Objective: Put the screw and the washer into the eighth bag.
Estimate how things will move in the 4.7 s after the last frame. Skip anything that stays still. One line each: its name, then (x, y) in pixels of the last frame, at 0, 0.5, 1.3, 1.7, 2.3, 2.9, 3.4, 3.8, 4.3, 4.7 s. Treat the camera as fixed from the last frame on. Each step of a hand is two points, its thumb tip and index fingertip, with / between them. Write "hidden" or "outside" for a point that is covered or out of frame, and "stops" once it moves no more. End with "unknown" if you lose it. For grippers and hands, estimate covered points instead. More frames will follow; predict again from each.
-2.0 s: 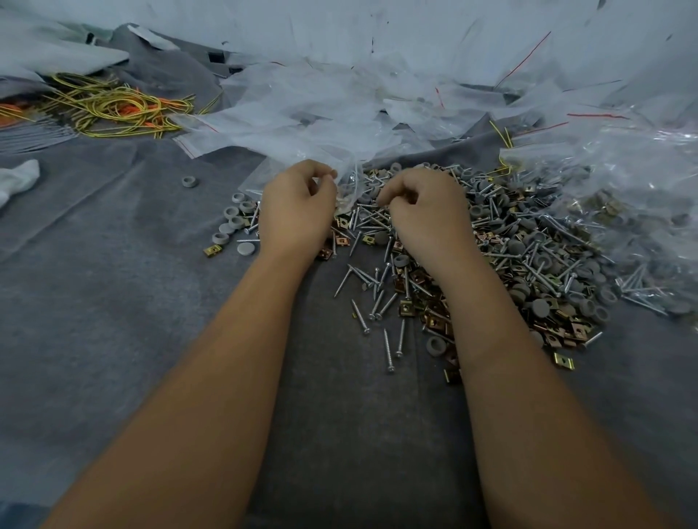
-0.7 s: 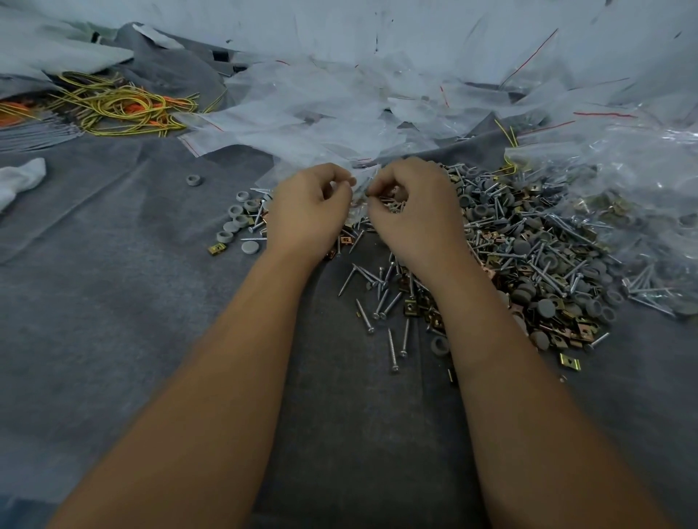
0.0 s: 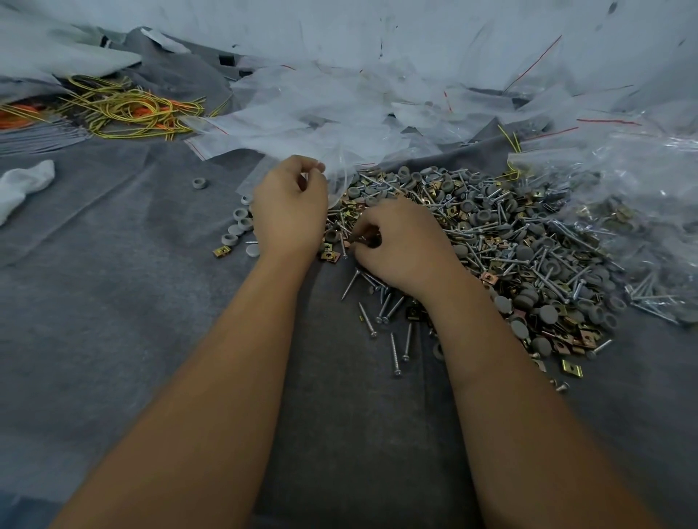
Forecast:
small clear zip bag: (334, 181) (338, 181) (339, 179) (316, 167) (324, 176) (334, 179) (354, 194) (326, 177) stops
silver screw: (358, 240) (360, 239) (366, 197) hidden hidden hidden hidden hidden hidden hidden
brass square clip: (329, 256) (329, 256) (329, 256) (328, 255) (341, 248) (337, 244) (375, 187) hidden hidden hidden
left hand: (312, 173)/(326, 168) (316, 177)/(331, 173) (316, 174)/(332, 168) (291, 166)/(305, 156) (301, 168)/(316, 163) (315, 171)/(329, 170) (338, 183)/(352, 182) (304, 172)/(320, 164) (298, 168)/(313, 162) (299, 168)/(314, 161)
right hand: (350, 240)/(349, 233) (356, 239)/(354, 235) (366, 201)/(360, 192) (317, 261)/(316, 246) (351, 250)/(342, 244) (321, 237)/(343, 233) (372, 186)/(372, 189) (378, 184)/(367, 178) (357, 239)/(343, 222) (348, 242)/(346, 227)

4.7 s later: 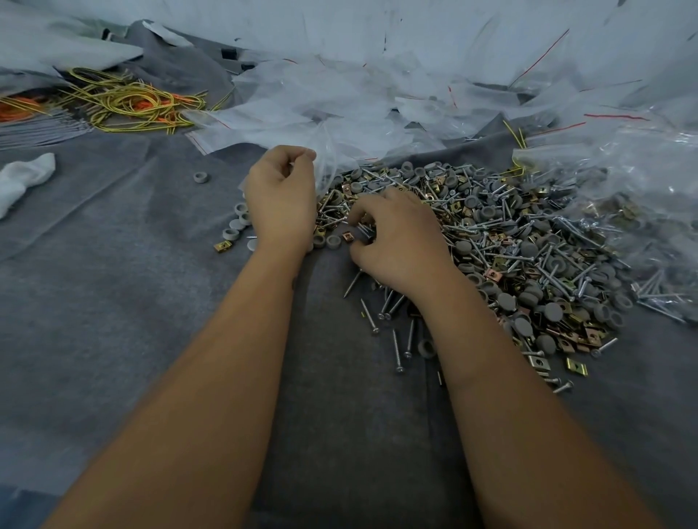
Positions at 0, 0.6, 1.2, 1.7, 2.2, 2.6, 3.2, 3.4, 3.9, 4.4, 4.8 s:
small clear zip bag: (324, 168) (347, 184) (321, 165) (333, 174) (353, 179) (357, 185) (316, 158) (315, 157) (342, 171) (357, 189) (349, 176)
brass square clip: (349, 237) (354, 206) hidden hidden hidden hidden hidden hidden hidden hidden hidden
gray plastic washer: (334, 241) (334, 241) (334, 241) (331, 242) (374, 195) (363, 194) hidden hidden hidden hidden hidden
gray plastic washer: hidden hidden hidden hidden hidden hidden (314, 247) (311, 247) (355, 213) (363, 180) hidden
left hand: (301, 162)/(316, 155) (328, 175)/(345, 173) (298, 159)/(317, 150) (309, 168)/(325, 163) (334, 175)/(351, 171) (346, 180)/(363, 179) (287, 153)/(303, 144) (287, 153)/(302, 144) (317, 163)/(334, 156) (346, 172)/(357, 171) (328, 163)/(341, 159)
right hand: (351, 237)/(348, 222) (359, 207)/(358, 208) (365, 206)/(351, 199) (327, 240)/(327, 233) (368, 196)/(371, 196) (356, 197)/(364, 181) (316, 243)/(311, 221) (309, 251)/(309, 236) (355, 215)/(346, 211) (368, 188)/(368, 165) (378, 206)/(362, 203)

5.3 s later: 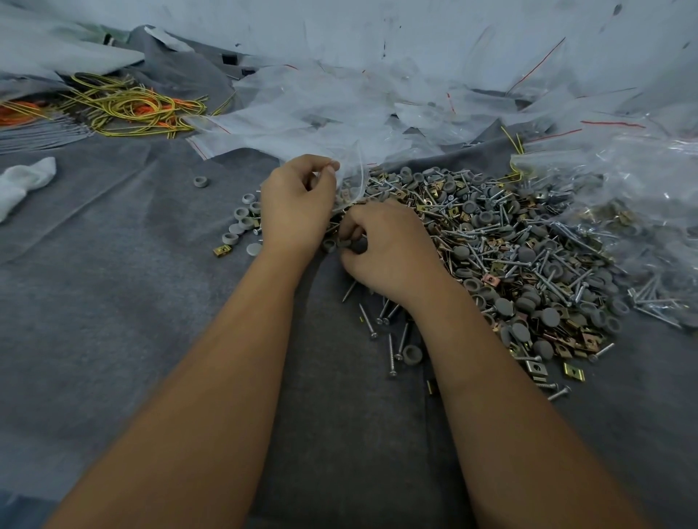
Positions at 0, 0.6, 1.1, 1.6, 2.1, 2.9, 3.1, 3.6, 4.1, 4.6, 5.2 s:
small clear zip bag: (347, 181) (355, 190) (344, 181) (342, 177) (357, 196) (350, 184) (348, 181) (351, 182) (359, 194) (355, 186) (354, 186)
gray plastic washer: (345, 242) (373, 182) hidden hidden hidden hidden hidden hidden hidden hidden hidden
gray plastic washer: (328, 245) (328, 245) (328, 245) (336, 252) (370, 190) hidden hidden hidden hidden hidden hidden
gray plastic washer: hidden hidden hidden hidden hidden hidden hidden (387, 199) (373, 182) hidden hidden
left hand: (327, 167)/(339, 163) (338, 174)/(352, 173) (321, 170)/(335, 165) (317, 169)/(332, 165) (347, 183)/(359, 182) (326, 170)/(341, 167) (322, 170)/(337, 166) (326, 170)/(342, 168) (344, 175)/(357, 175) (333, 174)/(347, 172) (333, 172)/(347, 173)
right hand: (343, 246)/(338, 239) (373, 189)/(373, 185) (366, 212)/(361, 205) (334, 258)/(325, 250) (371, 197)/(377, 197) (411, 210)/(401, 190) (373, 224)/(375, 181) (391, 199)/(385, 184) (374, 186)/(371, 179) (393, 225)/(393, 235) (385, 244)/(372, 225)

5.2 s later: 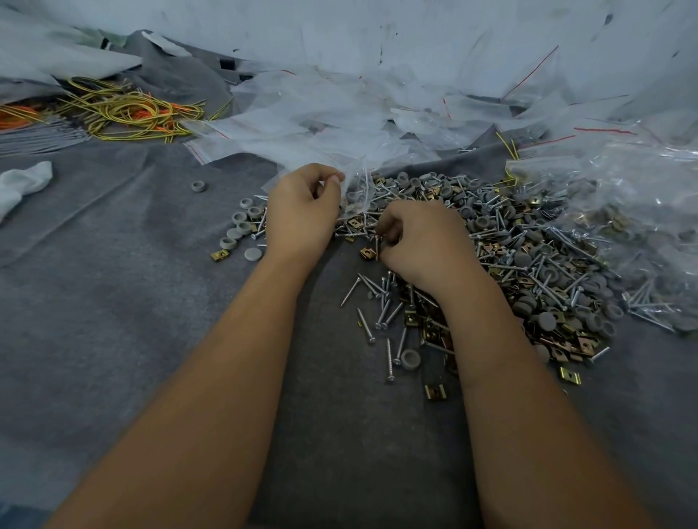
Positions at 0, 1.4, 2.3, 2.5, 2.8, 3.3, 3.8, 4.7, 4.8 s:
silver screw: (377, 247) (381, 254) (377, 199) hidden hidden hidden hidden hidden hidden
silver screw: hidden hidden hidden hidden hidden (379, 230) (366, 205) hidden hidden
left hand: (331, 177)/(345, 178) (331, 177)/(346, 177) (341, 183)/(355, 184) (332, 179)/(345, 178) (329, 177)/(344, 176) (330, 178)/(345, 178) (348, 187)/(361, 187) (321, 175)/(336, 171) (321, 175)/(335, 171)
right hand: (383, 248)/(370, 230) (386, 263)/(368, 256) (384, 207)/(363, 191) (399, 210)/(375, 190) (377, 235)/(374, 217) (379, 224)/(379, 223) (378, 206)/(373, 193) (368, 242)/(375, 227) (371, 236)/(379, 224)

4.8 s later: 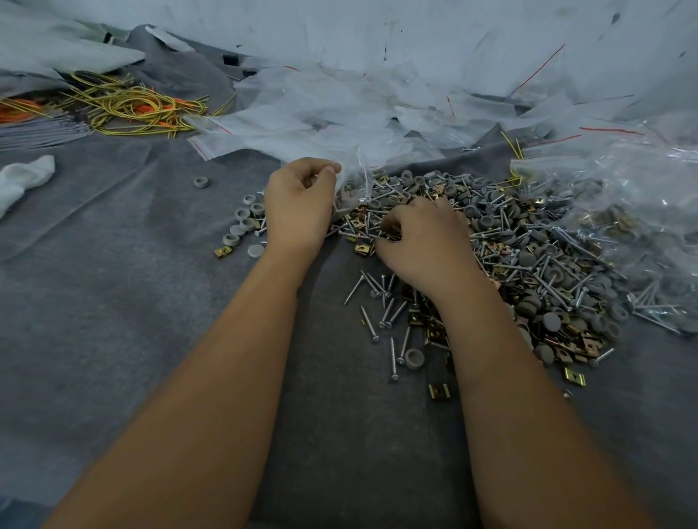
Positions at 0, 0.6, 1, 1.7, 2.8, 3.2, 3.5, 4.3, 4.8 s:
small clear zip bag: (349, 183) (349, 184) (361, 193) (348, 184) (351, 192) (357, 195) (361, 205) (341, 182) (355, 190)
silver screw: hidden (374, 234) (393, 182) (355, 205) hidden hidden hidden hidden hidden
brass square clip: (363, 250) (363, 250) (363, 250) (363, 250) (368, 246) (387, 202) (376, 209) hidden hidden
left hand: (325, 172)/(340, 169) (328, 171)/(342, 170) (339, 175)/(353, 177) (325, 171)/(343, 166) (333, 171)/(345, 169) (341, 172)/(353, 174) (355, 181)/(369, 183) (315, 164)/(331, 161) (328, 171)/(343, 170)
right hand: (375, 234)/(383, 222) (372, 223)/(376, 226) (397, 176)/(399, 177) (369, 205)/(365, 220) (366, 239)/(365, 235) (380, 197)/(375, 197) (372, 206)/(369, 191) (404, 203)/(380, 193) (375, 239)/(375, 237)

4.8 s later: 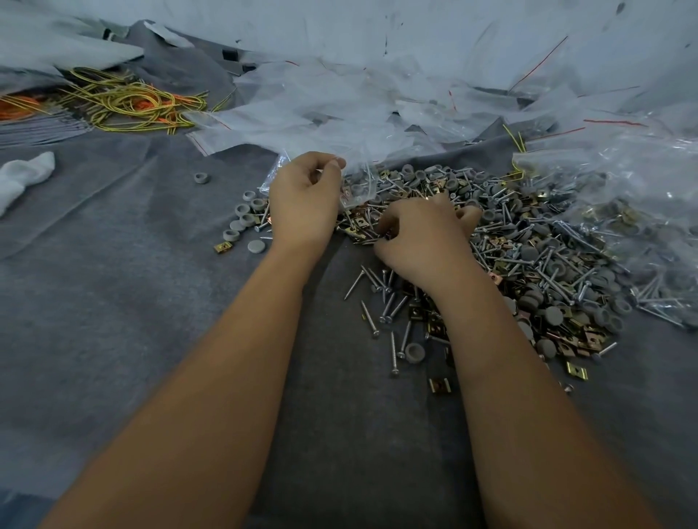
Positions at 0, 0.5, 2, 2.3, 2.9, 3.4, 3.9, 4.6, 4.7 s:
silver screw: hidden hidden hidden (379, 233) (405, 184) (378, 195) (366, 199) hidden hidden
left hand: (327, 165)/(342, 164) (329, 166)/(344, 166) (318, 163)/(335, 161) (322, 162)/(338, 161) (328, 165)/(345, 163) (334, 165)/(349, 166) (340, 168)/(356, 170) (326, 164)/(342, 165) (327, 164)/(343, 165)
right hand: (376, 234)/(375, 232) (362, 232)/(368, 225) (372, 239)/(370, 224) (380, 227)/(369, 223) (408, 179)/(403, 180) (392, 179)/(388, 176) (364, 200)/(357, 179) (374, 239)/(384, 227) (378, 235)/(386, 227)

